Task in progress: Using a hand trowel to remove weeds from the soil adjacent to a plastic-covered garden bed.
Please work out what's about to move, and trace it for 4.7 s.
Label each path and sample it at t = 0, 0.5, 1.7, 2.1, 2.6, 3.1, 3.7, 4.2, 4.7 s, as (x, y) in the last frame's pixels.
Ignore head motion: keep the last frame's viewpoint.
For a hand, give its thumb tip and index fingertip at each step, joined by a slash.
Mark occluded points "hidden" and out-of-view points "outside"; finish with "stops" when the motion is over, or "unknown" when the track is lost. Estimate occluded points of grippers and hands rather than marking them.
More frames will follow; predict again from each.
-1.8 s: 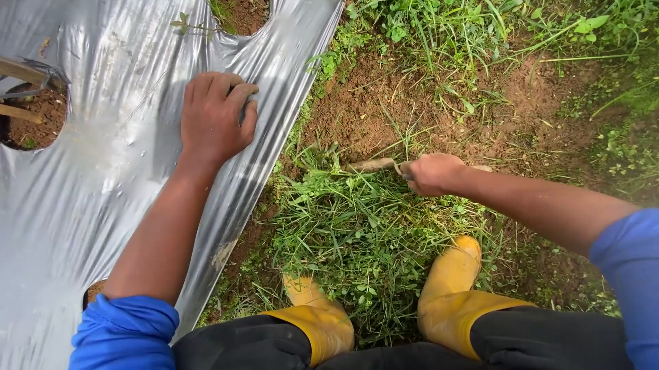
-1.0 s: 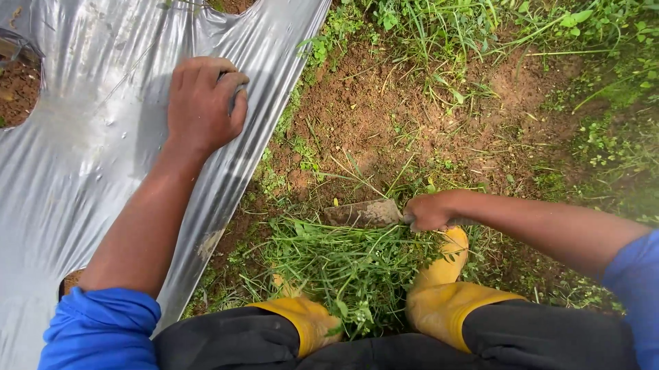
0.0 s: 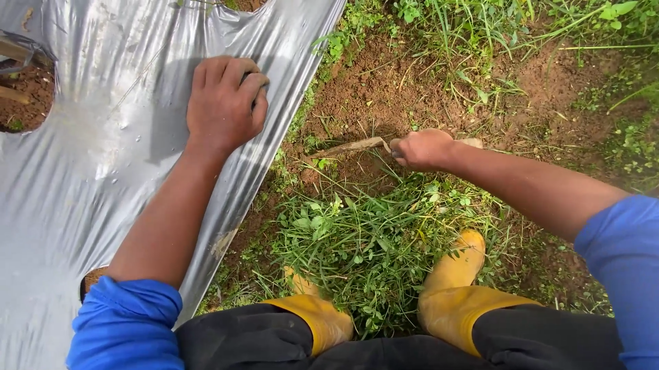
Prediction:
hand trowel with wooden handle: (377, 143) (377, 122) (397, 134) (399, 133) (404, 139) (406, 143) (407, 142) (416, 134) (411, 154)
left hand: (260, 87)/(262, 80) (261, 86)/(264, 80) (261, 88)/(263, 83) (261, 87)/(264, 82) (258, 86)/(264, 83) (260, 86)/(263, 81) (259, 87)/(264, 82) (276, 97)/(277, 89) (363, 142)/(316, 92)
right hand: (397, 159)/(409, 165) (395, 137)/(405, 141) (417, 150)/(430, 155) (417, 152)/(433, 154) (424, 156)/(439, 158) (426, 160)/(439, 164) (427, 162)/(440, 163) (436, 159)/(445, 166) (437, 188)/(434, 191)

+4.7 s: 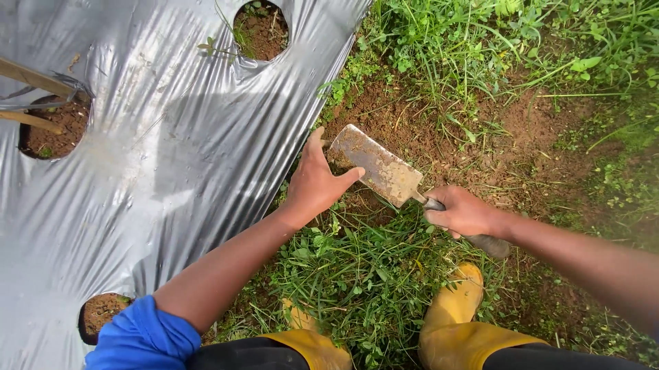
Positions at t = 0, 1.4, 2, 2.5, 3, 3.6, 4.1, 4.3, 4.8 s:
hand trowel with wooden handle: (406, 187) (448, 177) (444, 183) stops
small leafy weed sprig: (216, 48) (216, 48) (216, 48) (210, 19) (186, 5) (229, 29) (225, 14) (224, 40) (224, 39)
left hand: (362, 174)/(319, 130) (326, 123)/(319, 119) (246, 52)/(234, 49) (238, 47)/(237, 54) (212, 36)/(212, 38) (237, 43)/(244, 46) (235, 29)/(241, 24) (245, 47)/(246, 49) (246, 53)/(238, 47)
right hand: (431, 219)/(429, 223) (462, 202)/(470, 208) (461, 200)/(467, 207) (458, 200)/(465, 206) (458, 199)/(459, 200) stops

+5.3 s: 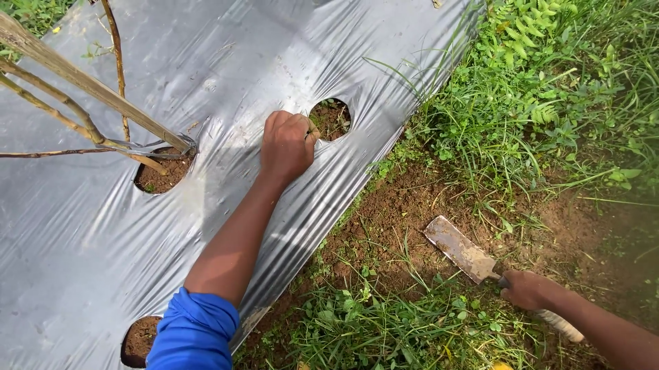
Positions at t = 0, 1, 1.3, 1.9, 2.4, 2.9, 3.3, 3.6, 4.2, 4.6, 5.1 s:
small leafy weed sprig: (311, 132) (311, 132) (311, 131) (297, 109) hidden hidden hidden hidden hidden hidden hidden
small tuft of weeds: (317, 119) (317, 119) (317, 119) (317, 119) (317, 119) (317, 119) (324, 111) (320, 108) (327, 110) (340, 120) hidden
left hand: (316, 133)/(309, 136) (311, 124)/(310, 128) (310, 123)/(308, 125) (295, 99)/(298, 103) (394, 255)/(397, 241) (325, 135)/(321, 123) (322, 118)/(320, 124) (314, 110)/(317, 109) (321, 108)/(323, 104) (345, 121)/(340, 120) (403, 328)/(408, 320)

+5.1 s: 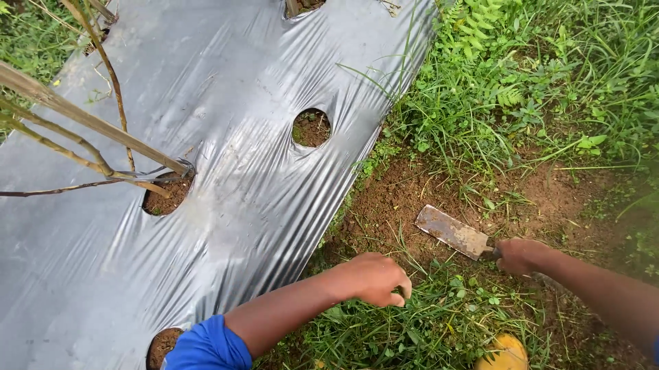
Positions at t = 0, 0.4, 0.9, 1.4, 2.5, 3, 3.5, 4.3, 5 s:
hand trowel with wooden handle: (473, 243) (473, 242) (457, 191) (388, 95) (376, 161) (377, 168) (374, 167) (373, 168) (371, 188)
left hand: (402, 306)/(407, 299) (350, 205)/(343, 208) (312, 166)/(307, 167) (314, 163)/(302, 139) (324, 159)/(312, 142) (324, 157)/(311, 140) (324, 157)/(313, 140) (320, 159)/(314, 141) (318, 158)/(314, 141)
right hand: (501, 264)/(499, 263) (496, 257)/(494, 257) (471, 220)/(486, 224) (396, 117)/(383, 130) (373, 180)/(363, 196) (375, 184)/(363, 200) (372, 183)/(362, 199) (374, 183)/(364, 197) (371, 205)/(361, 218)

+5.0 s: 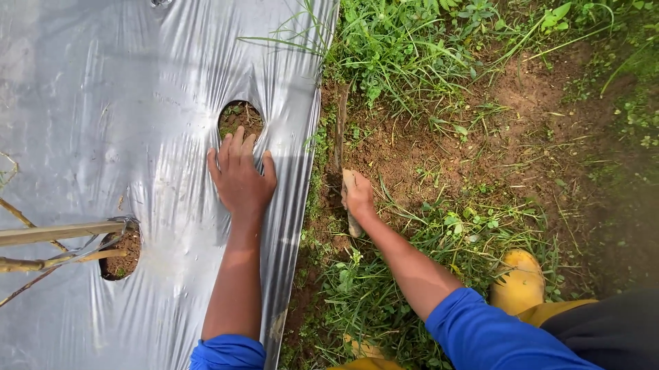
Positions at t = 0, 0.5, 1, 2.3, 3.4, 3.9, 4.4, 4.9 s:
hand trowel with wooden handle: (340, 154) (333, 162) (331, 161) (343, 156) (323, 169) (328, 174) (342, 163) (330, 168)
right hand: (346, 171)/(341, 188) (342, 178)/(341, 195) (341, 175)/(339, 193) (353, 167)/(348, 185) (332, 187)/(329, 205) (336, 192)/(329, 208) (350, 176)/(345, 193) (338, 181)/(334, 200)

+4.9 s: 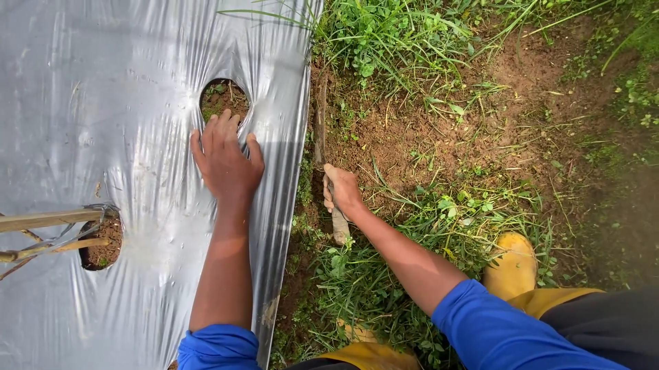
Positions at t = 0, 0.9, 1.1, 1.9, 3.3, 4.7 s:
hand trowel with wooden handle: (320, 152) (320, 151) (317, 159) (324, 161) (316, 160) (311, 164)
right hand: (329, 165)/(325, 185) (329, 167)/(323, 188) (326, 174)/(323, 191) (333, 176)/(327, 194) (321, 178)/(311, 199) (315, 182)/(310, 201)

